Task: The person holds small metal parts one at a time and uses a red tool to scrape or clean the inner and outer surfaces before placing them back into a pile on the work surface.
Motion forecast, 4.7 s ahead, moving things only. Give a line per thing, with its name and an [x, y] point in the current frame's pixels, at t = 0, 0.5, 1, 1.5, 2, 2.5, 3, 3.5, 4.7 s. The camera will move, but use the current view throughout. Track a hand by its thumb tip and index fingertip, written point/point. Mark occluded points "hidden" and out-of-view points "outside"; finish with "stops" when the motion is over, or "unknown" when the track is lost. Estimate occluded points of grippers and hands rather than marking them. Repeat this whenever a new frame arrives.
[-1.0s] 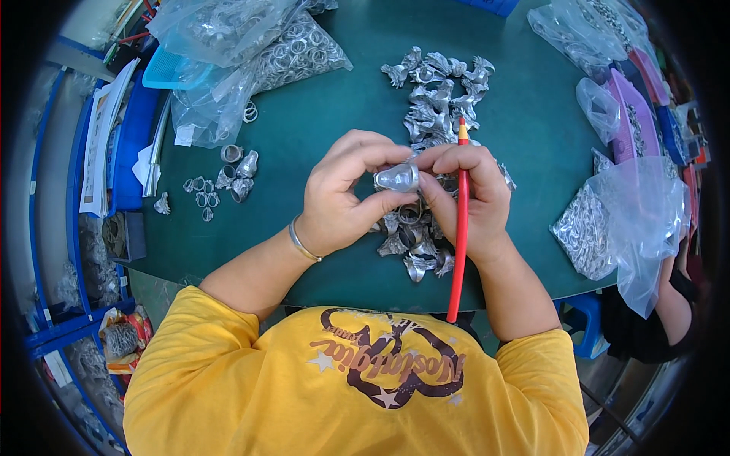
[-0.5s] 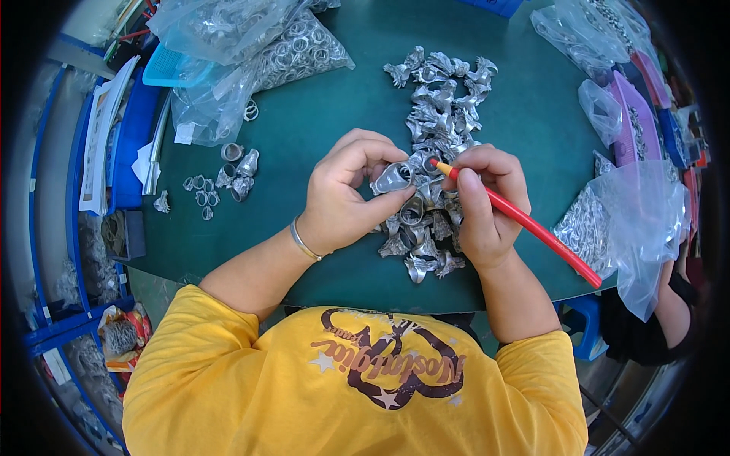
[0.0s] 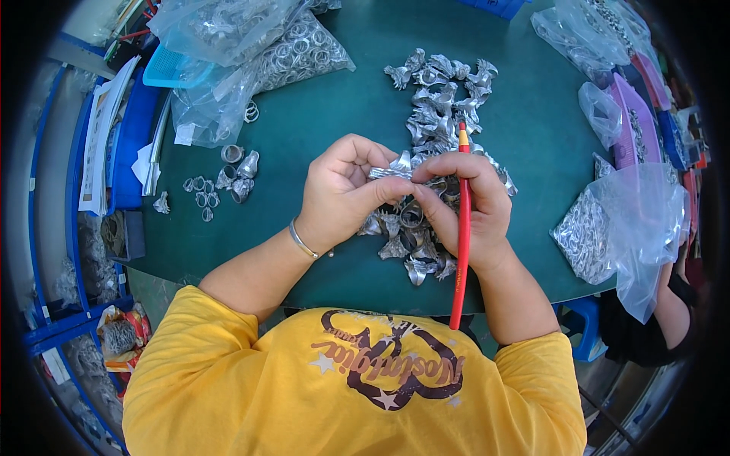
red pencil-like tool with yellow tip: [463, 226] [466, 220] [467, 218] [462, 219] [466, 222] [518, 219] [487, 221] [464, 224] [451, 219]
silver animal-head ring: [392, 172] [401, 167] [404, 171] [404, 174] [415, 178] [409, 168] [405, 168] [418, 178] [410, 158]
left hand: [403, 186]/[389, 157] [402, 184]/[400, 143] [406, 199]/[405, 142] [404, 200]/[397, 133] [409, 200]/[405, 180] [401, 183]/[395, 173] [402, 183]/[397, 148] [407, 197]/[410, 159] [394, 164]/[403, 143]
right hand: [418, 187]/[430, 171] [424, 177]/[440, 156] [427, 177]/[445, 166] [424, 182]/[440, 169] [428, 172]/[439, 160] [456, 170]/[465, 145] [439, 165]/[452, 155] [434, 173]/[459, 162] [425, 170]/[452, 161]

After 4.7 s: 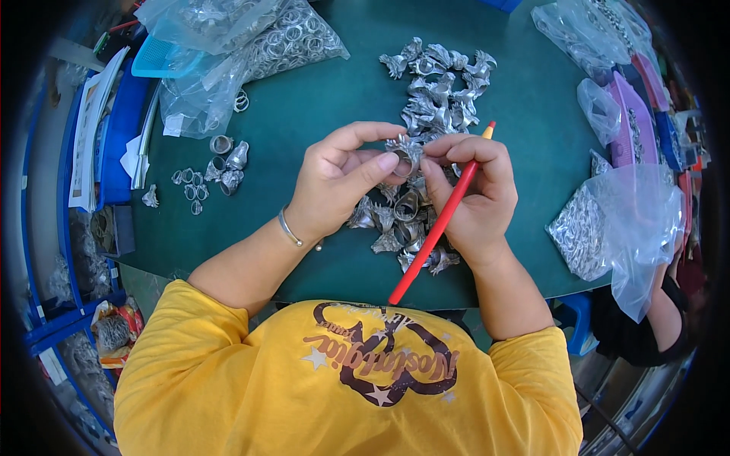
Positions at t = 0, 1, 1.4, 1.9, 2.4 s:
red pencil-like tool with yellow tip: [447, 213] [456, 223] [479, 216] [458, 195] [412, 208]
silver animal-head ring: [406, 149] [405, 153] [403, 137] [358, 140] hidden
left hand: [389, 156]/[398, 134] [383, 151]/[387, 145] [411, 152]/[407, 131] [370, 136]/[369, 120] [414, 166]/[412, 136]
right hand: [421, 162]/[450, 154] [431, 166]/[445, 154] [468, 156]/[470, 146] [436, 154]/[436, 139] [413, 173]/[408, 159]

